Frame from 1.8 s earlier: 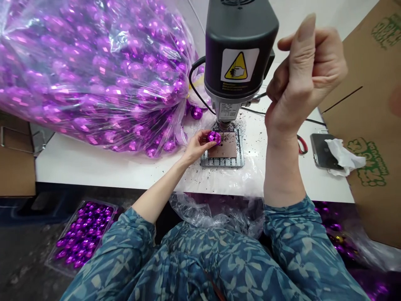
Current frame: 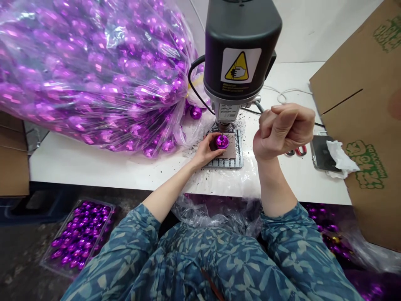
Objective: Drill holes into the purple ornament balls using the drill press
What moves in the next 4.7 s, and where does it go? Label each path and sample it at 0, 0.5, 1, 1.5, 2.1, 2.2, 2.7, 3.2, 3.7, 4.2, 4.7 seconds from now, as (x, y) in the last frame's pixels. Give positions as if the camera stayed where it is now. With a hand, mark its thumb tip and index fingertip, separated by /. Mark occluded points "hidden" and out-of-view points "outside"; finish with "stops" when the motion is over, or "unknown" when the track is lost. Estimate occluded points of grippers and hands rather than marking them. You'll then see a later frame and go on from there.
shiny purple ornament ball: (222, 142) (221, 142) (215, 156) hidden hidden hidden hidden hidden hidden hidden hidden
shiny purple ornament ball: hidden hidden hidden hidden (193, 110) (196, 119) (215, 140) (218, 136) (221, 141) stops
metal drill press feed lever: (260, 109) (259, 112) (263, 94) (260, 93) (262, 93) (263, 93) (263, 96) (264, 93) (264, 93) (260, 105) (261, 108)
left hand: (225, 150)/(220, 135) (226, 150)/(220, 135) (222, 164)/(218, 151) (196, 132)/(203, 128) (197, 117)/(194, 104) (196, 118)/(194, 112) (217, 143)/(211, 134) (221, 143)/(214, 133) (228, 149)/(221, 135) stops
right hand: (290, 109)/(268, 112) (279, 129)/(264, 123) outside/(281, 45) outside/(285, 47) outside/(285, 47) outside/(285, 47) (317, 11)/(283, 49) outside/(286, 35) outside/(281, 38) (307, 81)/(273, 93) (291, 107)/(268, 112)

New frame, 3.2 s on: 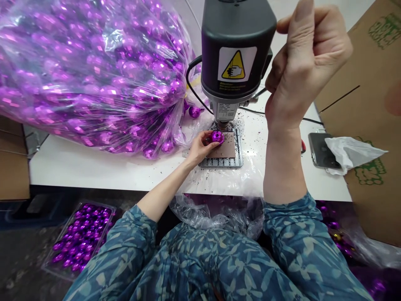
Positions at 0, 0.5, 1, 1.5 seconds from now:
metal drill press feed lever: (261, 92) (261, 92) (257, 104) (258, 107)
left hand: (220, 142)/(214, 133) (227, 149)/(220, 135) stops
right hand: outside/(281, 34) outside/(276, 38) (302, 79)/(270, 91) (288, 105)/(266, 111)

